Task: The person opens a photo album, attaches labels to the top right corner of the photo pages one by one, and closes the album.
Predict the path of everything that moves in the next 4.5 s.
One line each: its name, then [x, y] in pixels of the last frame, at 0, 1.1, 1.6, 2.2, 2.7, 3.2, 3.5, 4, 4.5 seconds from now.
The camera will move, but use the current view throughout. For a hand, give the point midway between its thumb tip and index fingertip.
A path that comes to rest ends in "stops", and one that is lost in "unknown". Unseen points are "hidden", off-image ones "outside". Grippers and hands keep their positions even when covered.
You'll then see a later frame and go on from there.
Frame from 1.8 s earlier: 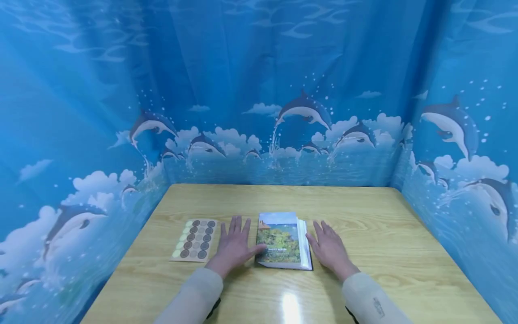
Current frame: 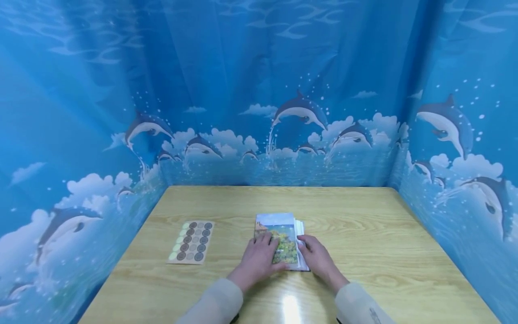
photo album: [280, 241] [279, 238] [279, 238] [273, 239] [268, 238] [261, 237] [258, 238] stops
left hand: [284, 252] [278, 248] [272, 243] [256, 234] [238, 233] [223, 237] [215, 243] [210, 252] [208, 251]

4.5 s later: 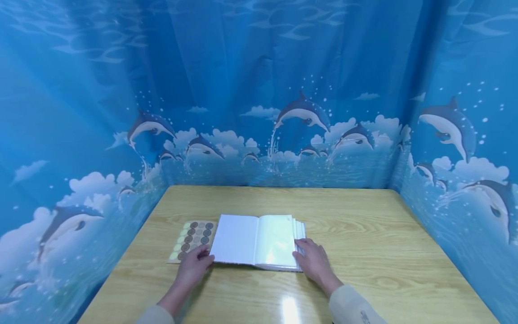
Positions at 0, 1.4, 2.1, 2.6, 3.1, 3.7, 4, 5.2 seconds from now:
left hand: [209, 251] [276, 254] [274, 252] [275, 254] [275, 256] [272, 253] [271, 249] [250, 237]

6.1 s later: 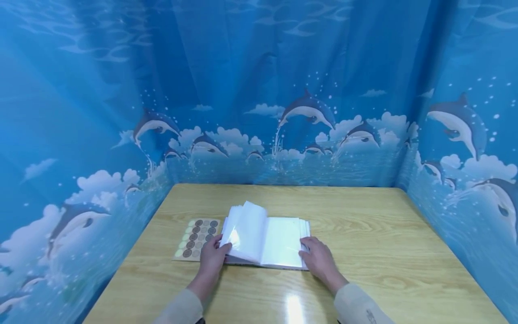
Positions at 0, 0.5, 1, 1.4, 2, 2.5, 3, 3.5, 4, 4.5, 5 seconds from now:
left hand: [225, 241] [221, 251] [247, 242] [279, 255] [280, 255] [279, 253] [280, 254] [280, 256] [279, 256] [279, 254] [284, 256]

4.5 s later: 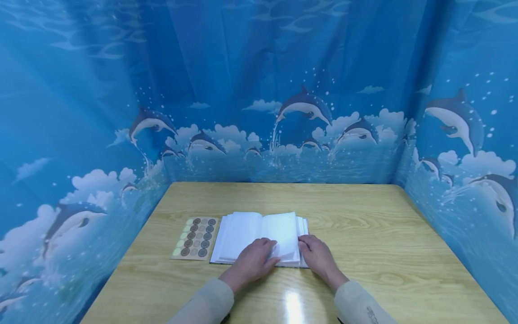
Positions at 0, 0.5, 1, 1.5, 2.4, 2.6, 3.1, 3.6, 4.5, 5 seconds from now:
left hand: [277, 251] [282, 254] [281, 251] [281, 250] [288, 250] [287, 248] [282, 246] [272, 243] [246, 241] [239, 249]

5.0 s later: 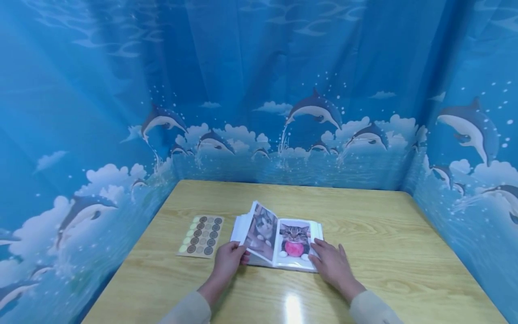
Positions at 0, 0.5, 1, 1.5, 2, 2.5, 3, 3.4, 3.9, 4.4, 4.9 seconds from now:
photo album: [275, 242] [282, 246] [285, 250] stops
sheet of round stickers: [201, 236] [201, 236] [201, 236] [201, 236] [201, 236] [201, 236] [201, 236] [204, 235] [204, 234] [204, 233] [211, 228]
left hand: [246, 249] [247, 259] [247, 265] [252, 246] [260, 257] [249, 247] [215, 232] [198, 235] [199, 237] [200, 237] [202, 233]
right hand: [310, 250] [318, 254] [322, 258] [322, 255] [321, 258] [319, 253] [302, 244] [301, 244] [299, 249] unknown

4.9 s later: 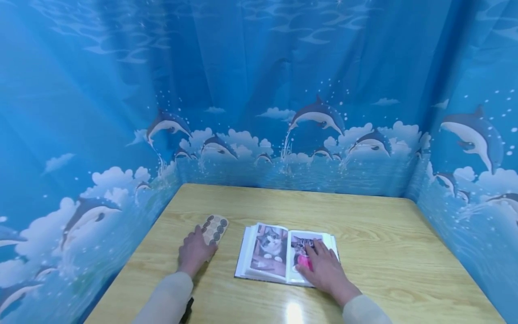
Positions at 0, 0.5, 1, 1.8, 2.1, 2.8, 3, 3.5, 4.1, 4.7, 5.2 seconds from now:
sheet of round stickers: [213, 231] [225, 221] [246, 212] [278, 213] [283, 217] [286, 223] [291, 220] [298, 213] [298, 215] [292, 223] [285, 225]
left hand: [204, 237] [218, 228] [241, 220] [275, 223] [281, 224] [267, 217] [267, 220] [275, 229] [282, 230] stops
right hand: [301, 255] [302, 251] [299, 243] [293, 219] [290, 219] [297, 222] [300, 219] [307, 214] [306, 217] [310, 223] [286, 231]

